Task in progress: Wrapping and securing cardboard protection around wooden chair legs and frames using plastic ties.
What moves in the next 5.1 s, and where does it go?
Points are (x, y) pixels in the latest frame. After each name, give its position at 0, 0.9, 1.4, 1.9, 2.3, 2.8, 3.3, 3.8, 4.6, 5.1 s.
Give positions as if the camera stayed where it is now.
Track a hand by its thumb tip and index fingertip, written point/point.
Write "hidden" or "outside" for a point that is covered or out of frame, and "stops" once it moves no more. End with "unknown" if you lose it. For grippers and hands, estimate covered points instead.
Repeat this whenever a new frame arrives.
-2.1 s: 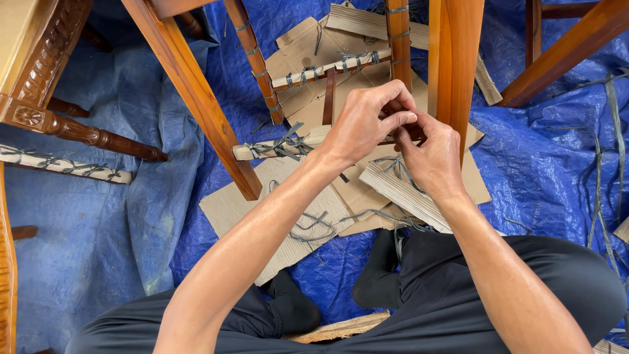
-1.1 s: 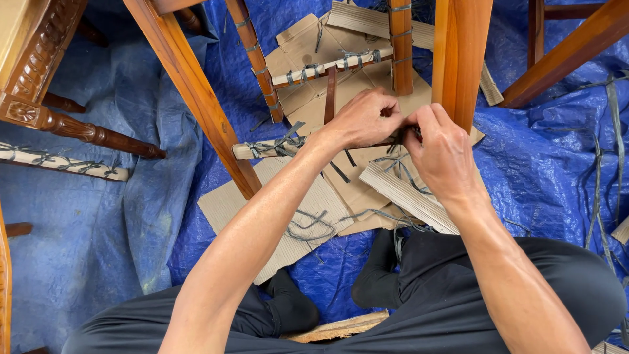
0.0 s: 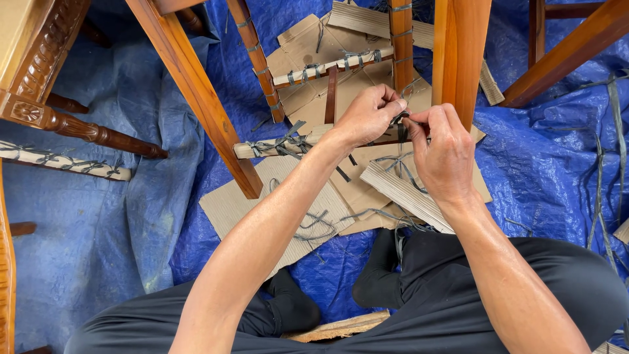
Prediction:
left hand: (404, 102)/(400, 106) (403, 118)/(406, 112) (402, 109)/(402, 113) (406, 127)/(400, 112) (402, 124)/(403, 119) (401, 114)/(405, 112) (396, 94)/(394, 89) (409, 106)/(407, 100) (389, 147)/(397, 160) (398, 155)/(394, 169)
right hand: (407, 120)/(417, 120) (409, 118)/(417, 118) (412, 119)/(416, 111) (413, 119)/(415, 116) (412, 119)/(414, 117) (410, 117)/(415, 116) (405, 133)/(412, 132) (406, 124)/(404, 119) (403, 116)/(410, 120) (407, 113)/(413, 121)

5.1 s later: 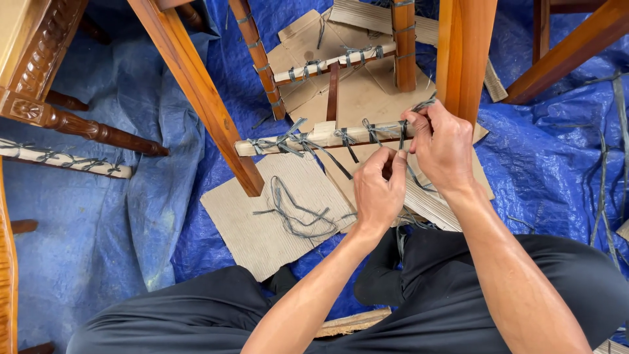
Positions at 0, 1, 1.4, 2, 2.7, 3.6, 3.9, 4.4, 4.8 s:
grey plastic tie: (404, 129) (405, 135) (407, 117) (403, 131) (403, 136) (410, 128) (411, 128) (410, 125) (408, 118)
left hand: (403, 152)/(399, 166) (404, 122)/(395, 126) (403, 135)/(398, 116) (384, 114)/(391, 109) (399, 133)/(400, 128) (403, 125)/(409, 117) (402, 125)/(400, 121) (400, 116)/(391, 111) (399, 109)/(396, 100)
right hand: (413, 110)/(419, 118) (408, 122)/(409, 123) (408, 122)/(409, 126) (407, 123)/(411, 130) (409, 135)/(414, 128) (416, 125)/(422, 124) (415, 125)/(423, 124) (413, 132)/(423, 133) (417, 137)/(426, 132)

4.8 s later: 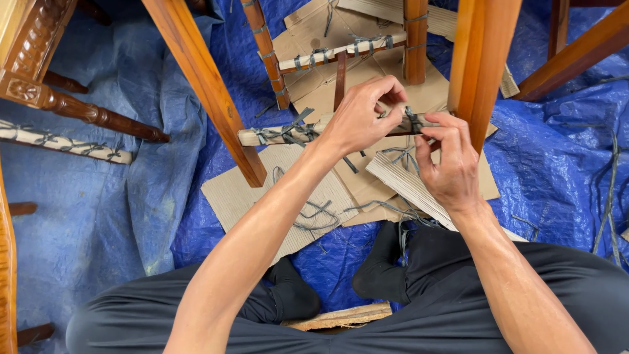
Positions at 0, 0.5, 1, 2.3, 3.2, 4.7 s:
folded corrugated cardboard strip: (421, 196) (421, 196) (426, 202) (237, 210) (142, 116) (185, 115)
grey plastic tie: (411, 119) (407, 133) stops
left hand: (402, 109)/(400, 100) (296, 227)/(293, 216) (315, 235)/(312, 228) (263, 178)/(246, 164) (174, 88)/(155, 67) (216, 90)/(162, 49)
right hand: (420, 138)/(428, 133) (353, 224)/(353, 213) (410, 199)/(418, 191) (290, 162)/(283, 156) (246, 151)/(252, 147) (306, 205)/(308, 204)

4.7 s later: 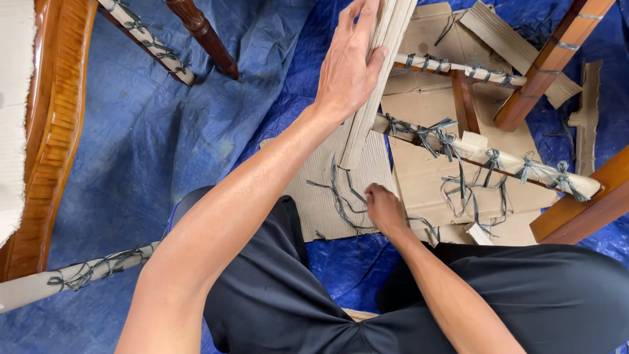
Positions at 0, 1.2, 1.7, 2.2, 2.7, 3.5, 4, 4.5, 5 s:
folded corrugated cardboard strip: (381, 64) (381, 70) (391, 2) (397, 6) (390, 14) (388, 13) (389, 7) (384, 7) (386, 21)
grey plastic tie: (351, 202) (480, 138) (476, 1) (431, 23) (420, 8) outside outside outside outside
left hand: (382, 50)/outside (378, 55)/outside outside outside outside outside outside outside outside
right hand: (365, 195)/(365, 195) (496, 123)/(498, 124) (477, 14)/(484, 13) outside outside outside outside outside outside

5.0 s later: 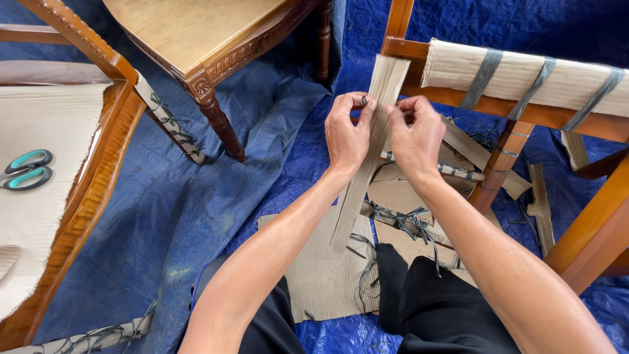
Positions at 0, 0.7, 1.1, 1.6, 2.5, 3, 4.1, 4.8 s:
grey plastic tie: (378, 104) (386, 107) (385, 109) (383, 111) (365, 105) (351, 87) (374, 78) (375, 85)
left hand: (372, 102)/(366, 102) (376, 106)/(372, 103) (373, 112)/(371, 107) (374, 116)/(374, 111) (378, 97)/(368, 95) (373, 91)/(367, 84) (436, 204)/(438, 192) (354, 103)/(361, 68)
right hand: (386, 108)/(393, 113) (403, 98)/(414, 100) (428, 104)/(415, 96) (390, 111)/(394, 111) (370, 93)/(374, 84) (365, 96)/(371, 93) (367, 91)/(364, 95) (372, 90)/(369, 90)

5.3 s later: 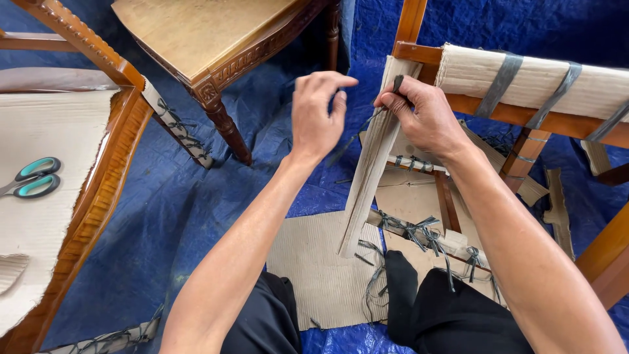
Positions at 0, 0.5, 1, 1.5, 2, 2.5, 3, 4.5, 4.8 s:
grey plastic tie: (383, 103) (385, 108) (389, 101) (388, 102) (388, 100) (378, 92) (380, 96) (394, 99) (393, 98)
left hand: (343, 89)/(347, 83) (384, 103)/(376, 103) (382, 92)/(387, 98) (340, 73)/(345, 79) (387, 104)/(384, 91) (383, 96)/(379, 99) (379, 112)/(370, 117) (383, 106)/(383, 93) (388, 105)/(385, 79)
right hand: (383, 97)/(379, 102) (391, 108)/(392, 101) (390, 106)/(396, 103) (407, 110)/(414, 116) (401, 88)/(406, 87) (388, 101)/(394, 96) (385, 94)/(387, 93) (395, 85)/(402, 85) (391, 91)/(396, 91)

